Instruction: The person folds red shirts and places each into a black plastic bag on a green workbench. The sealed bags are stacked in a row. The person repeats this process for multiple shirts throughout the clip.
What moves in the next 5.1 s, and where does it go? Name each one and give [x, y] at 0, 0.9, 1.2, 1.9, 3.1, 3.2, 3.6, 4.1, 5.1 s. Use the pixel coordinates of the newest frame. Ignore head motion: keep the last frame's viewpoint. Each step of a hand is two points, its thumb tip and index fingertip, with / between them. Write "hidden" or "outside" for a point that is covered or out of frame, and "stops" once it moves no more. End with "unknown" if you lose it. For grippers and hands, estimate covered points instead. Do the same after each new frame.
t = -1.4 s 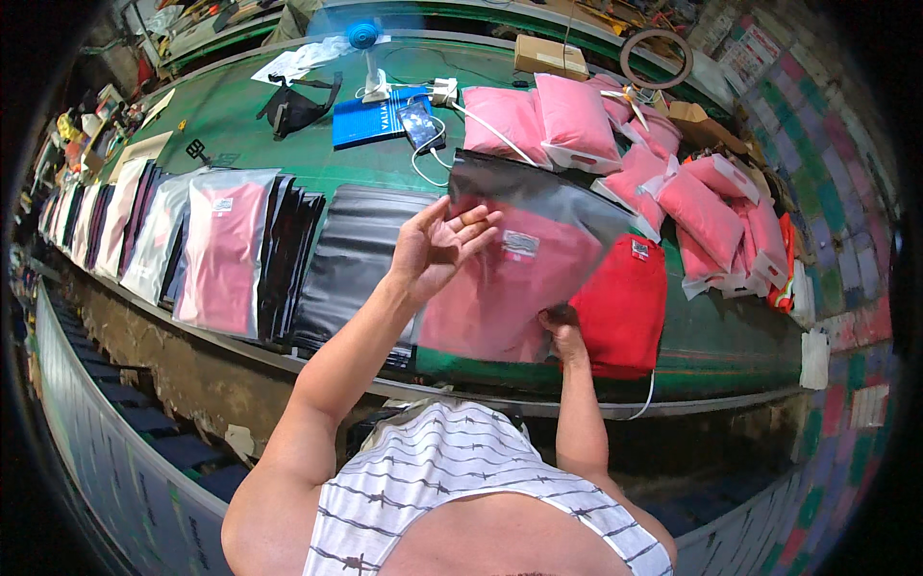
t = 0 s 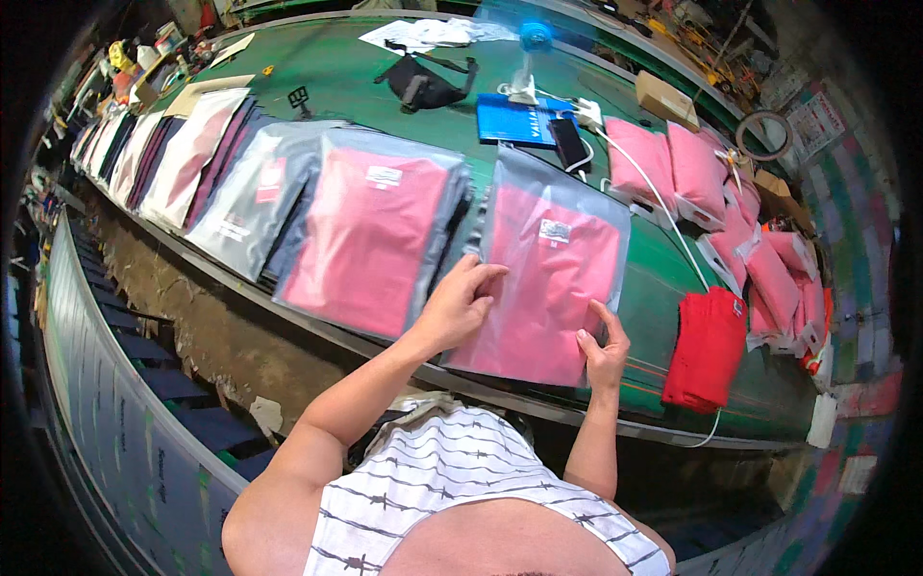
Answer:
red shirt packed in a translucent bag: [544, 274] [370, 226] stops
black plastic bag: [517, 276] [517, 276] [517, 276] [524, 283] [630, 315] stops
folded red shirt: [707, 348] [707, 348] [707, 348] [707, 348] [707, 348] [707, 348] [708, 347] [708, 359] [644, 301]
left hand: [485, 302]/[502, 275] [383, 274]/[388, 252] [473, 368]/[487, 352] [560, 392]/[571, 377] [666, 388]/[658, 386] [671, 384]/[659, 385] [674, 373]/[656, 389] [694, 381]/[690, 351] [606, 312]/[610, 303]
right hand: [581, 333]/[593, 302] [463, 277]/[487, 250] [559, 335]/[577, 330] [563, 343]/[569, 345] [683, 395]/[673, 397] [696, 397]/[682, 402] [708, 395]/[701, 397] [737, 393]/[719, 381] [672, 341]/[674, 328]

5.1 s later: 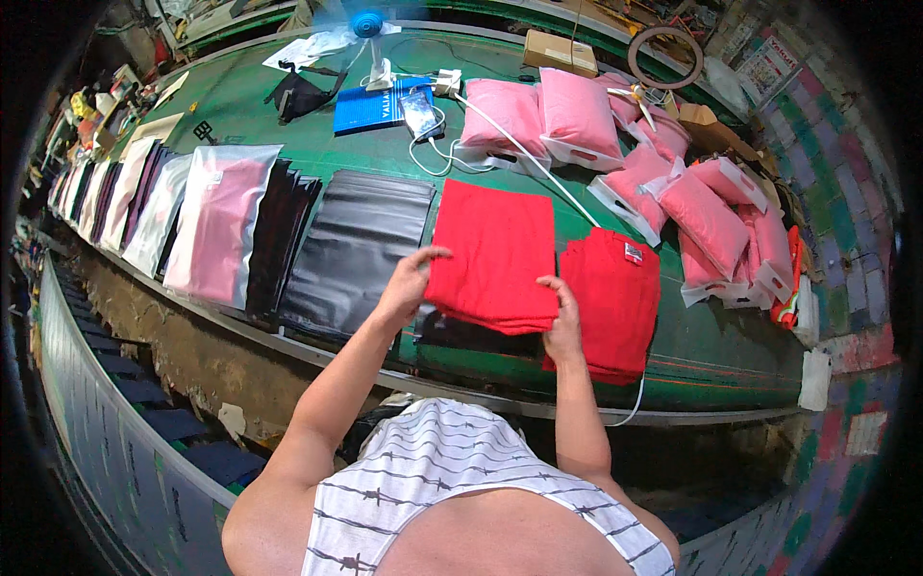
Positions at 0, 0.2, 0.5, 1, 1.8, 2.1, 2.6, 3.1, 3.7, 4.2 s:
black plastic bag: [476, 331] [476, 331] [476, 331] [476, 331] [474, 278] [488, 264] [487, 251] [482, 259] [480, 273] [484, 273]
folded red shirt: [493, 255] [482, 280] [481, 264] [494, 263] [493, 272] [481, 351] [508, 359] [510, 358] [514, 331] [531, 310]
left hand: [443, 272]/[450, 262] [444, 304]/[450, 303] [482, 302]/[481, 308] [442, 352]/[449, 340] [439, 348]/[451, 343] [447, 322]/[465, 299] [441, 321]/[471, 298] [473, 338]/[502, 301] [466, 351]/[511, 316] [456, 366]/[487, 338]
right hand: [541, 297]/[540, 282] [532, 314]/[518, 306] [470, 334]/[491, 312] [501, 316]/[510, 304] [502, 326]/[509, 312] [536, 401]/[532, 379] [546, 396]/[545, 378] [528, 381]/[526, 362] [520, 341]/[523, 324] [478, 353]/[487, 354]

